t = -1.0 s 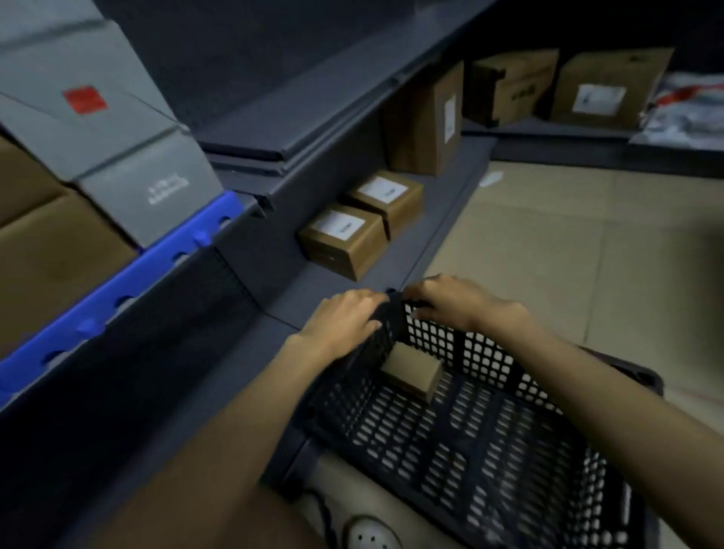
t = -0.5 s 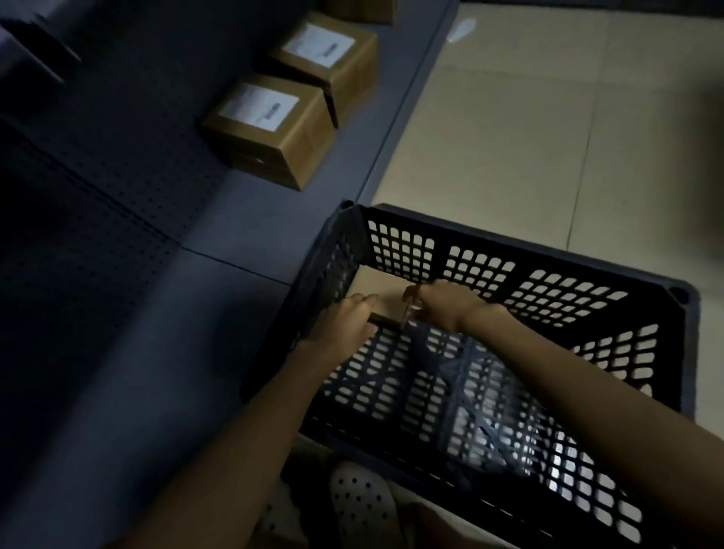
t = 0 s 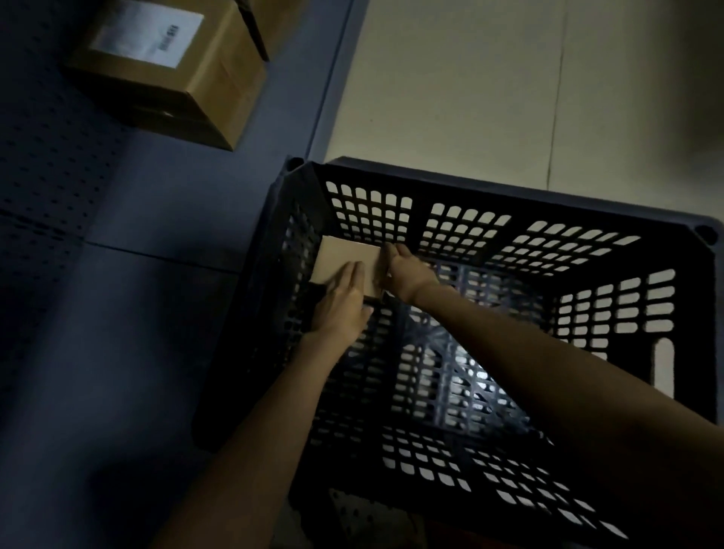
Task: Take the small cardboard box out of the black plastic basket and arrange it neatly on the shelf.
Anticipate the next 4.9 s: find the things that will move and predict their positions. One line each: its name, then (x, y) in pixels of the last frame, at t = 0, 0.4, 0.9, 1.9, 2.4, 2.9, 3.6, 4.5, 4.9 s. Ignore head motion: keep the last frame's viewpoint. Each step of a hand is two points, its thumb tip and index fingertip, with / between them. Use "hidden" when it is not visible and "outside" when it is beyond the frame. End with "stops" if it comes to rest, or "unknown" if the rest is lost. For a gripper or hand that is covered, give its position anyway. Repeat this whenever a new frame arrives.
small cardboard box with white label: (347, 267) (349, 277) (351, 292) (350, 294) (134, 450) hidden hidden hidden hidden
left hand: (369, 303)/(358, 258) (366, 308)/(369, 249) (372, 337)/(364, 286) (346, 326)/(305, 269) outside unknown
right hand: (379, 279)/(389, 243) (373, 311)/(383, 270) (380, 329)/(385, 280) (375, 319)/(379, 262) (267, 491)/(220, 332) unknown

